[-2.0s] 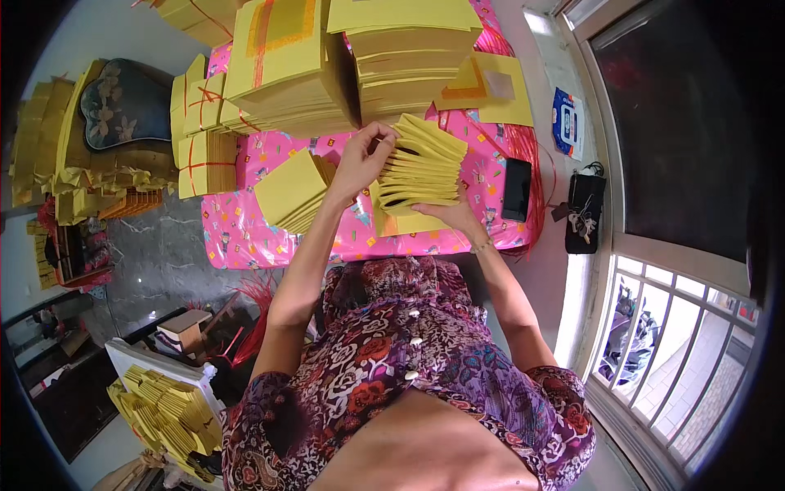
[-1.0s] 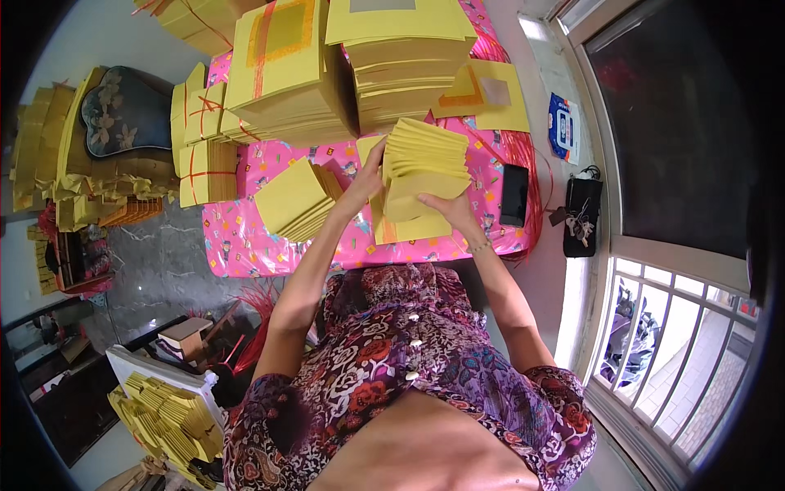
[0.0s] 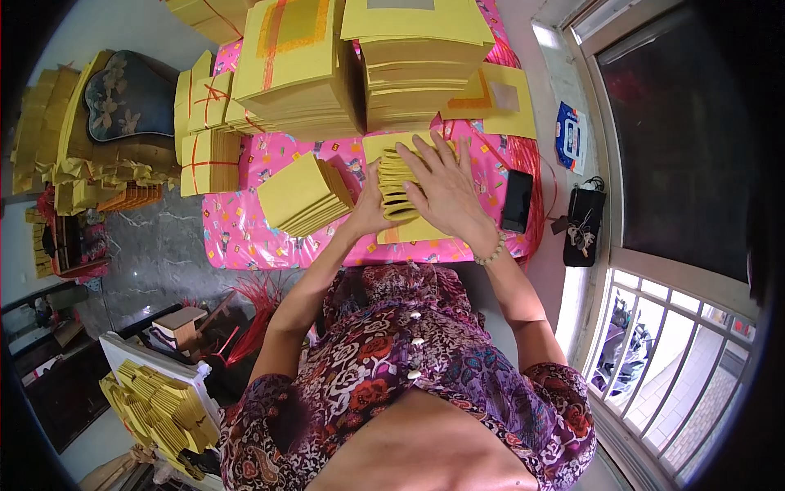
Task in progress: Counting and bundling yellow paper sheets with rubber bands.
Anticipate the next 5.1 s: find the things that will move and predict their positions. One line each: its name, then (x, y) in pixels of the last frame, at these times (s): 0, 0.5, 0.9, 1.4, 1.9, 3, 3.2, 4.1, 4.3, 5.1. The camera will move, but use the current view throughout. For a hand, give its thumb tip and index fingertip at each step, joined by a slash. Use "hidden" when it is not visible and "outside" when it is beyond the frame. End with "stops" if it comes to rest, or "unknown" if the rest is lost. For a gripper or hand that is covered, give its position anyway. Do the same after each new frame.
stack of folded yellow paper sheets: (407, 180) (410, 177) (412, 177) (422, 175) (410, 180) (404, 187) (405, 188) (407, 182) stops
left hand: (413, 214)/(391, 159) (410, 219)/(384, 155) (410, 216)/(389, 154) (420, 202)/(395, 158) (410, 185)/(393, 169) (404, 184)/(396, 157) (395, 182)/(387, 157) (294, 207)/(313, 200) (305, 206)/(319, 202) (311, 204)/(282, 204)
right hand: (406, 183)/(407, 141) (385, 194)/(392, 145) (385, 197)/(390, 147) (458, 157)/(462, 131) (426, 179)/(435, 157) (425, 176)/(417, 152) (428, 172)/(425, 149) (320, 211)/(312, 183) (330, 221)/(320, 194) (333, 224)/(335, 196)

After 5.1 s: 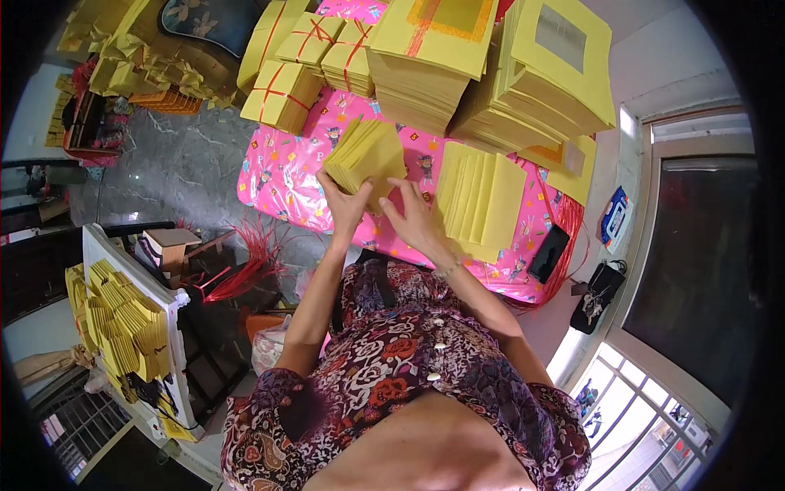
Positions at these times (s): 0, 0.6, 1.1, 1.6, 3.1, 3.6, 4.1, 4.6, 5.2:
stack of folded yellow paper sheets: (367, 160) (403, 162) (405, 162) (405, 162) (399, 162) (399, 161) (400, 159) (425, 163) (491, 253)
left hand: (368, 178)/(337, 165) (404, 197)/(362, 169) (393, 195)/(362, 170) (403, 197)/(361, 173) (401, 199)/(354, 172) (398, 197)/(354, 170) (398, 193)/(357, 171) (397, 175)/(384, 130) (518, 243)/(510, 190)
right hand: (382, 205)/(393, 179) (395, 209)/(424, 195) (402, 206)/(430, 193) (397, 206)/(431, 196) (396, 210)/(427, 198) (390, 205)/(428, 196) (387, 201)/(427, 191) (502, 179)/(506, 166) (527, 245)/(523, 193)

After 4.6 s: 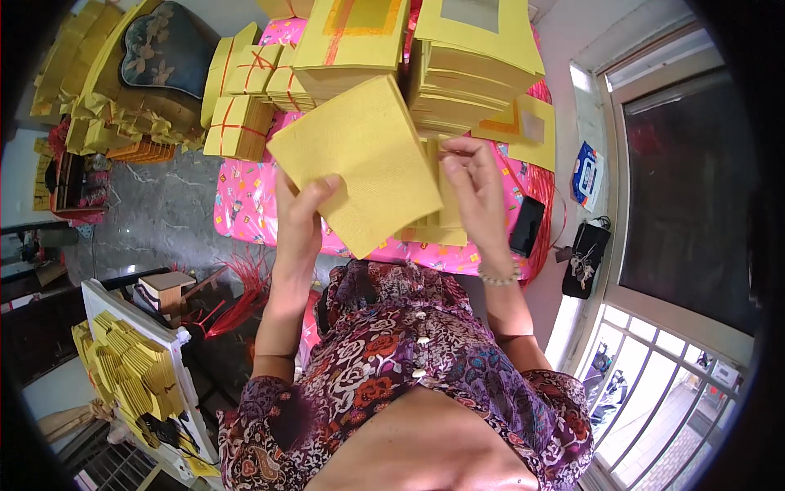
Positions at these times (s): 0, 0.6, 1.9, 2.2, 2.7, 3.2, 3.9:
stack of folded yellow paper sheets: (357, 163) (452, 237) (484, 177) (457, 182) (462, 178) (460, 179) (440, 186)
left hand: (332, 181)/(320, 142) (477, 222)/(466, 172) (427, 153)/(399, 128) (418, 184)/(402, 156) (422, 186)/(409, 160) (421, 191)/(410, 184) (397, 171)/(394, 166)
right hand: (444, 161)/(448, 147) (490, 222)/(476, 171) (516, 193)/(497, 182) (481, 191)/(465, 188) (490, 185)/(473, 181) (489, 187)/(471, 183) (456, 193)/(446, 186)

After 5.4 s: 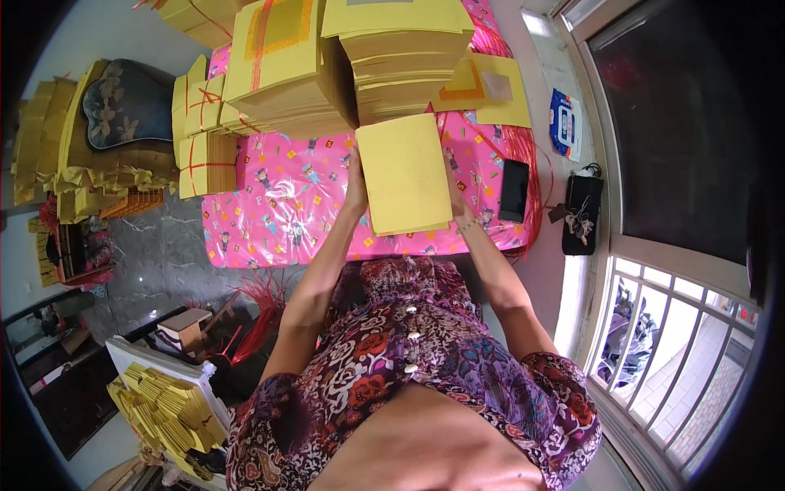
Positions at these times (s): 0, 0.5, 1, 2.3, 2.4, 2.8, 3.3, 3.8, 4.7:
right hand: (444, 149)/(416, 142) (437, 150)/(419, 141) (437, 152)/(420, 141) (401, 215)/(396, 201) (400, 214)/(396, 198) (398, 214)/(397, 196) (390, 221)/(390, 204) (388, 233)/(385, 214) (394, 244)/(385, 222)

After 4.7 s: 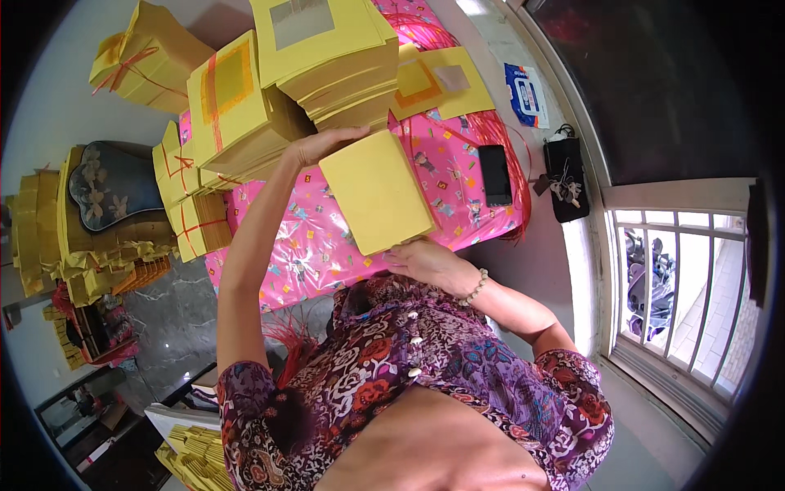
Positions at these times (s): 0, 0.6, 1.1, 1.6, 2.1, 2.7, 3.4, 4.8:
red plastic tying ribbon: hidden hidden (486, 133) (476, 220) (310, 151) (363, 192) (378, 198) (330, 189)
left hand: (368, 125)/(378, 145) (329, 125)/(349, 133) (257, 183)/(259, 170) (427, 178)/(468, 191) (267, 150)/(294, 133) (305, 210)/(316, 198) (336, 203)/(350, 209) (346, 194)/(357, 187)
right hand: (388, 257)/(376, 238) (474, 183)/(472, 166) (493, 138)/(498, 140) (494, 261)/(516, 264) (440, 159)/(433, 155) (438, 156)/(425, 163) (407, 171)/(406, 179) (399, 123)/(397, 126)

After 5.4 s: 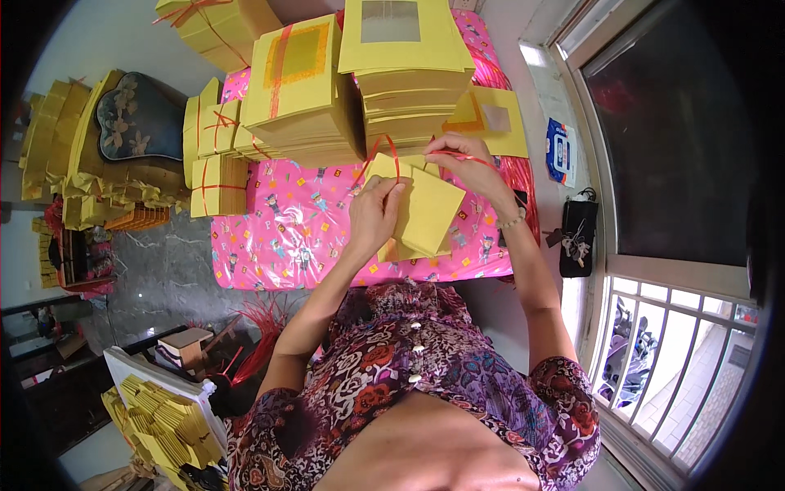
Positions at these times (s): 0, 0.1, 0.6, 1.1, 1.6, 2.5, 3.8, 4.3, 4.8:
stack of folded yellow paper sheets: (417, 206) (418, 206) (410, 209) (415, 208) (415, 208) (414, 207) (404, 205) (404, 191) (396, 197)
red plastic tying ribbon: (396, 166) (400, 166) (409, 182) (414, 181) (415, 193) (411, 204) (398, 202) (401, 189) (394, 198)
left hand: (400, 187)/(404, 183) (402, 185)/(404, 179) (405, 184)/(408, 172) (413, 179)/(413, 176) (403, 207)/(406, 201) (395, 206)/(397, 203) (347, 168)/(357, 161) (334, 183)/(344, 170) (333, 188)/(339, 178)
right hand: (430, 158)/(429, 155) (426, 164)/(425, 158) (418, 196)/(417, 187) (431, 177)/(431, 176) (431, 176)/(439, 178) (459, 226)/(454, 230) (466, 192)/(463, 195) stops

